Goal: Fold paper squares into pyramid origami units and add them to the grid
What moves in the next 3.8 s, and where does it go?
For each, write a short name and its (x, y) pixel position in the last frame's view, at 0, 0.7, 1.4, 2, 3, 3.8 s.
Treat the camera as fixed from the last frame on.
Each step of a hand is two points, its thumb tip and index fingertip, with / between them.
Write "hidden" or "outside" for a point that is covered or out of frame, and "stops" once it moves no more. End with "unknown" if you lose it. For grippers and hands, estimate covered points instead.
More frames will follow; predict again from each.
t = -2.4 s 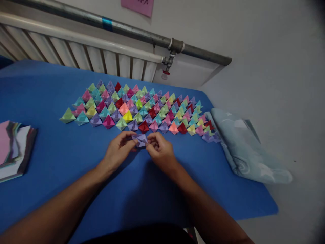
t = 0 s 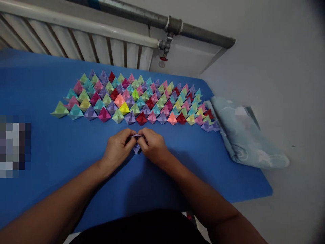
purple origami unit: (137, 144) (137, 142) (141, 140) (143, 142) (140, 141) (138, 144)
left hand: (135, 136)/(137, 138) (136, 135)/(136, 137) (130, 132)/(130, 129) (133, 133)/(135, 130) (136, 136)/(138, 133) (133, 136)/(134, 133)
right hand: (140, 137)/(137, 139) (139, 137)/(141, 141) (154, 135)/(153, 136) (152, 144)/(146, 143) (140, 141)/(140, 141) (137, 144)/(140, 143)

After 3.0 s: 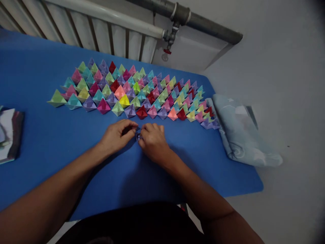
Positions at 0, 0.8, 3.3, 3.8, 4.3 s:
purple origami unit: (139, 136) (137, 138) (199, 125) stops
right hand: (139, 135)/(139, 136) (136, 138)/(139, 137) (189, 130)/(188, 127) (188, 130)/(189, 125) (187, 131)/(185, 131)

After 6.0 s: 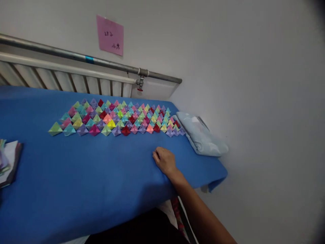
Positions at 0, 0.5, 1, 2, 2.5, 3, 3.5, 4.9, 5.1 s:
light pink paper square: outside outside (34, 163) (116, 171) (119, 170) (119, 171) (118, 174) (122, 173) (122, 171)
right hand: (155, 152)/(155, 156) (153, 152)/(157, 158) (150, 153)/(156, 158) (136, 175)/(133, 170) (136, 170)/(134, 156) (131, 171)/(129, 168) (126, 175)/(124, 162) (140, 180)/(135, 177) (140, 179)/(137, 178)

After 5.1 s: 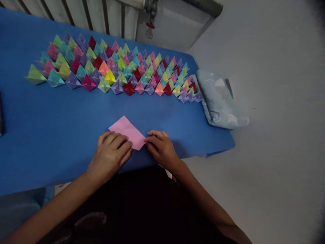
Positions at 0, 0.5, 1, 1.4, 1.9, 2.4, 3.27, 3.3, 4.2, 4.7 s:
light pink paper square: (128, 134) (127, 131) (127, 131) (127, 131) (128, 132) (130, 132) (133, 149) (134, 149) (134, 145) (132, 140)
left hand: (131, 146)/(132, 144) (132, 139)/(129, 141) (131, 139)/(126, 141) (131, 138)/(126, 140) (126, 138)/(126, 134) (135, 147)/(136, 143) (124, 143)/(129, 143) (125, 144)/(131, 146) (131, 153)/(133, 151) (130, 150)/(131, 151)
right hand: (147, 142)/(143, 141) (145, 138)/(146, 141) (145, 138)/(148, 143) (146, 138)/(148, 143) (149, 140)/(148, 138) (147, 144)/(145, 141) (131, 137)/(125, 129) (130, 137)/(125, 130) (151, 150)/(144, 146) (149, 144)/(147, 146)

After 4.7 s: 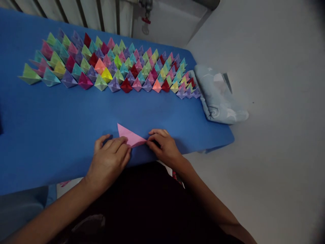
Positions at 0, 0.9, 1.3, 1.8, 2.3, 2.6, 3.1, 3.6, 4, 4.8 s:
light pink paper square: (130, 138) (129, 137) (129, 137) (129, 138) (129, 137) (129, 139) (130, 145) (128, 139) (134, 79) (132, 88)
left hand: (129, 147)/(130, 148) (128, 144)/(128, 147) (121, 148)/(136, 144) (115, 157)/(132, 149) (115, 157)/(130, 148) (118, 155)/(128, 149) (118, 136)/(113, 127) (123, 137)/(126, 138) (126, 79)/(123, 83) (125, 82)/(123, 93)
right hand: (148, 141)/(146, 143) (147, 139)/(148, 143) (149, 139)/(147, 142) (143, 140)/(138, 138) (145, 140)/(142, 135) (143, 143)/(144, 145) (145, 136)/(142, 135) (135, 139)/(127, 126) (138, 76)/(140, 70) (141, 78)/(136, 76)

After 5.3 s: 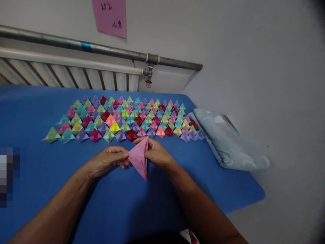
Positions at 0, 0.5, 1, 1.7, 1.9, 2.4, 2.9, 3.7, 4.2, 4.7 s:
light pink paper square: (140, 157) (136, 161) (132, 163) (132, 167) (134, 168) (130, 160) (129, 155) (131, 147) (133, 154) (135, 162)
left hand: (132, 154)/(129, 158) (130, 147)/(132, 155) (128, 152)/(127, 158) (129, 157)/(125, 160) (130, 157)/(126, 162) (129, 151)/(123, 157) (128, 148)/(122, 152) (129, 155)/(123, 158) (130, 161)/(122, 165) (131, 167)/(122, 170)
right hand: (138, 155)/(135, 142) (137, 157)/(129, 156) (133, 157)/(126, 155) (132, 150)/(132, 147) (131, 159)/(131, 151) (128, 159)/(130, 147) (127, 154)/(129, 156) (132, 150)/(134, 153) (134, 148)/(139, 151) (133, 156)/(136, 156)

